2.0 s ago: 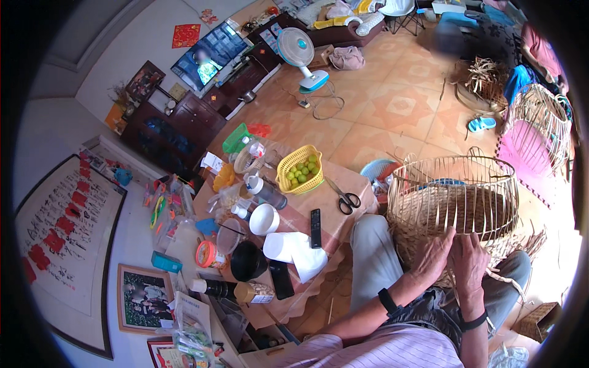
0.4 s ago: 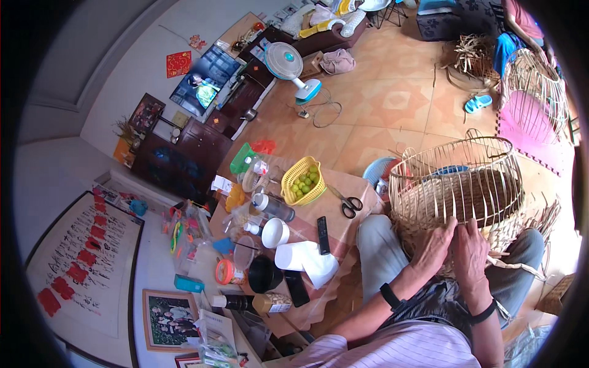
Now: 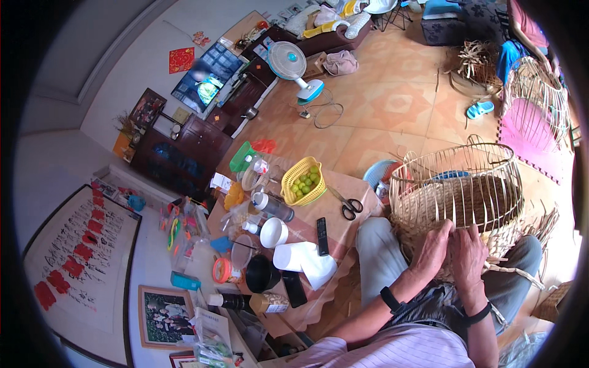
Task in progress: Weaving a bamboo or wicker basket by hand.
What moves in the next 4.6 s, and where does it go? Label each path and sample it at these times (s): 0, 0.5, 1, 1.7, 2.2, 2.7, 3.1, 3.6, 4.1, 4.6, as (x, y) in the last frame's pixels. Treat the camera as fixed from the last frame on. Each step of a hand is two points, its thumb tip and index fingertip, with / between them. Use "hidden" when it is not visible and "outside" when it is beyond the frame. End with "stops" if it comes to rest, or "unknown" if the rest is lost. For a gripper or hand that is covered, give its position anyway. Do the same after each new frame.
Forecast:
bunch of dried weaving strands: (502, 269) (501, 269) (503, 271) (507, 268) (507, 266) (460, 251) (462, 256) (453, 257) (456, 266) (462, 263)
right hand: (456, 237)/(460, 237) (459, 239)/(460, 233) (459, 244)/(462, 237) (467, 252)/(468, 236) (473, 249)/(473, 240) (474, 264)/(474, 241) (478, 255)/(475, 239) (457, 250)/(459, 237) (463, 257)/(463, 246) (470, 268)/(466, 252)

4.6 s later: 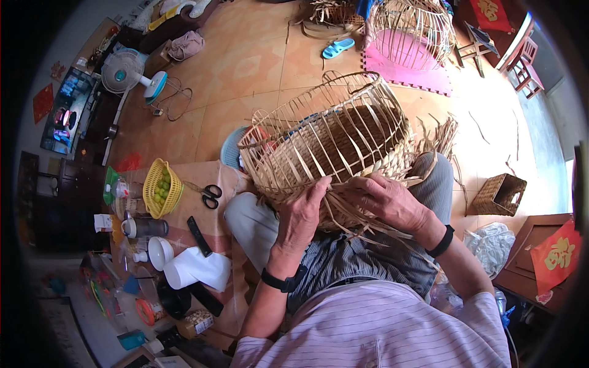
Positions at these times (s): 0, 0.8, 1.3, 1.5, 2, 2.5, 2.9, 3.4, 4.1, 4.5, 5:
partly woven wicker basket: (327, 145) (321, 153) (320, 154) (320, 156) (320, 155) (319, 156) (318, 155) (317, 157) (316, 155) (319, 156) (320, 151)
bunch of dried weaving strands: (352, 210) (342, 205) (337, 203) (333, 208) (356, 197) (367, 131) (356, 139) (359, 151) (358, 156) (353, 155) (319, 167)
left hand: (319, 192)/(326, 180) (326, 188)/(330, 180) (329, 188)/(330, 180) (330, 188)/(330, 180) (326, 194)/(328, 184) (335, 187)/(331, 184) (323, 191)/(328, 179) (331, 188)/(330, 179) (332, 212)/(329, 183) (329, 214)/(328, 188) (320, 199)/(326, 186)
right hand: (364, 212)/(351, 197) (346, 223)/(349, 196) (352, 216)/(348, 207) (344, 225)/(346, 219) (342, 188)/(337, 203) (429, 150)/(415, 153) (346, 196)/(347, 183) (340, 179)/(341, 173) (340, 172)/(345, 171) (339, 178)/(338, 173) (342, 188)/(338, 174)

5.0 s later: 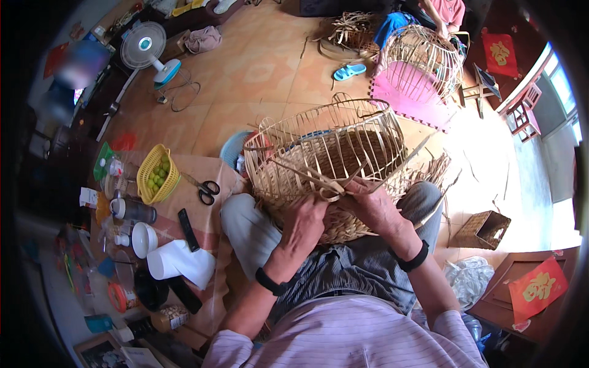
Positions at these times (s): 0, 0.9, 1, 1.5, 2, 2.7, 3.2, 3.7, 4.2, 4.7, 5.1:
bunch of dried weaving strands: (322, 180) (302, 186) (303, 186) (353, 187) (307, 207) (318, 223) (312, 218) (347, 208) (300, 209) (325, 207) (329, 210)
left hand: (318, 211)/(326, 199) (328, 197)/(324, 191) (331, 198)/(327, 191) (340, 198)/(338, 193) (342, 202)/(340, 198) (337, 204)/(337, 195) (336, 202)/(331, 194) (331, 195)/(329, 190) (326, 199)/(322, 195) (330, 203)/(330, 196) (337, 206)/(334, 194)
right hand: (342, 203)/(340, 189) (354, 201)/(353, 193) (354, 203)/(352, 194) (351, 206)/(346, 196) (356, 200)/(351, 187) (348, 199)/(355, 190) (357, 213)/(364, 203) (348, 209)/(350, 199) (353, 210)/(359, 201) (349, 202)/(354, 195) (362, 190)/(367, 184)

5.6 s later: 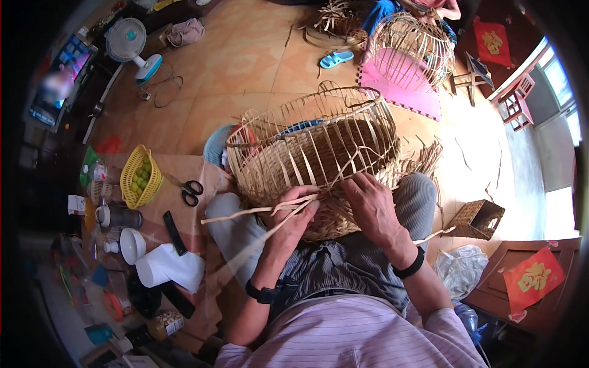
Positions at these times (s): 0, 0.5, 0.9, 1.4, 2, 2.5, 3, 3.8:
bunch of dried weaving strands: (287, 209) (280, 214) (287, 210) (349, 213) (349, 213) (349, 213) (329, 201) (358, 188)
left hand: (318, 201)/(317, 190) (254, 208)/(250, 197) (230, 211)/(227, 207) (229, 207)/(227, 204) (230, 208)/(229, 205) (231, 209)/(229, 206) (290, 224)/(286, 212) (318, 219)/(321, 192)
right hand: (349, 198)/(348, 188) (370, 197)/(383, 173) (349, 195)/(352, 191) (381, 182)/(395, 160) (393, 173)/(403, 162) (425, 172)/(433, 170) (338, 199)/(338, 189) (355, 170)/(349, 170)

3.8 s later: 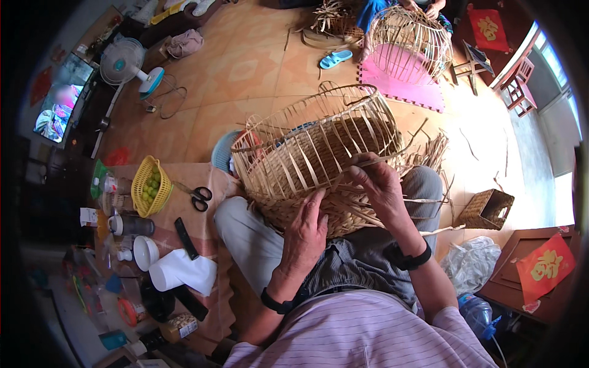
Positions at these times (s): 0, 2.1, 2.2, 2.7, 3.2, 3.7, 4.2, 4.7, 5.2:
partly woven wicker basket: (318, 157) (313, 162) (313, 163) (313, 162) (314, 160) (315, 163) (314, 162) (314, 168) (318, 159)
bunch of dried weaving strands: (359, 184) (352, 199) (352, 200) (343, 201) (350, 189) (353, 191) (347, 190) (352, 186) (343, 188)
left hand: (323, 218)/(324, 190) (335, 187)/(332, 180) (335, 186)/(331, 179) (333, 186)/(335, 172) (331, 183)/(338, 168) (334, 186)/(339, 168) (336, 188)/(339, 168) (332, 185)/(343, 168) (317, 182)/(334, 167)
right hand: (355, 167)/(350, 166) (344, 192)/(342, 182) (346, 192)/(343, 183) (345, 195)/(342, 188) (346, 186)/(349, 181) (355, 191)/(360, 187) (346, 187)/(349, 176) (351, 190)/(353, 180) (345, 201)/(349, 188)

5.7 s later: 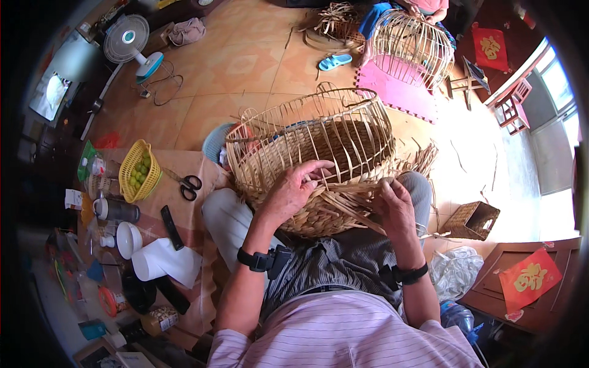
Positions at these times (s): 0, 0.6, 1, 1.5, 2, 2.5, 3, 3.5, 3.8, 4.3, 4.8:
bunch of dried weaving strands: (354, 189) (355, 187) (354, 191) (345, 188) (344, 197) (354, 186) (344, 202) (345, 203) (346, 202) (381, 162) (364, 138)
left hand: (312, 185)/(329, 167) (316, 187)/(328, 167) (318, 187)/(330, 168) (317, 186)/(326, 167) (317, 185)/(327, 165) (313, 186)/(328, 168) (309, 191)/(324, 171) (321, 208)/(330, 180) (326, 205)/(334, 181) (330, 193)/(329, 182) (327, 191)/(328, 169)
right hand: (380, 183)/(379, 186) (384, 186)/(375, 193) (409, 186)/(402, 194) (358, 192)/(361, 183) (366, 213)/(356, 194) (392, 186)/(393, 177) (343, 213)/(352, 200) (356, 214)/(365, 212) (356, 207)/(356, 216) (467, 163)/(444, 171) (337, 162)/(334, 163)

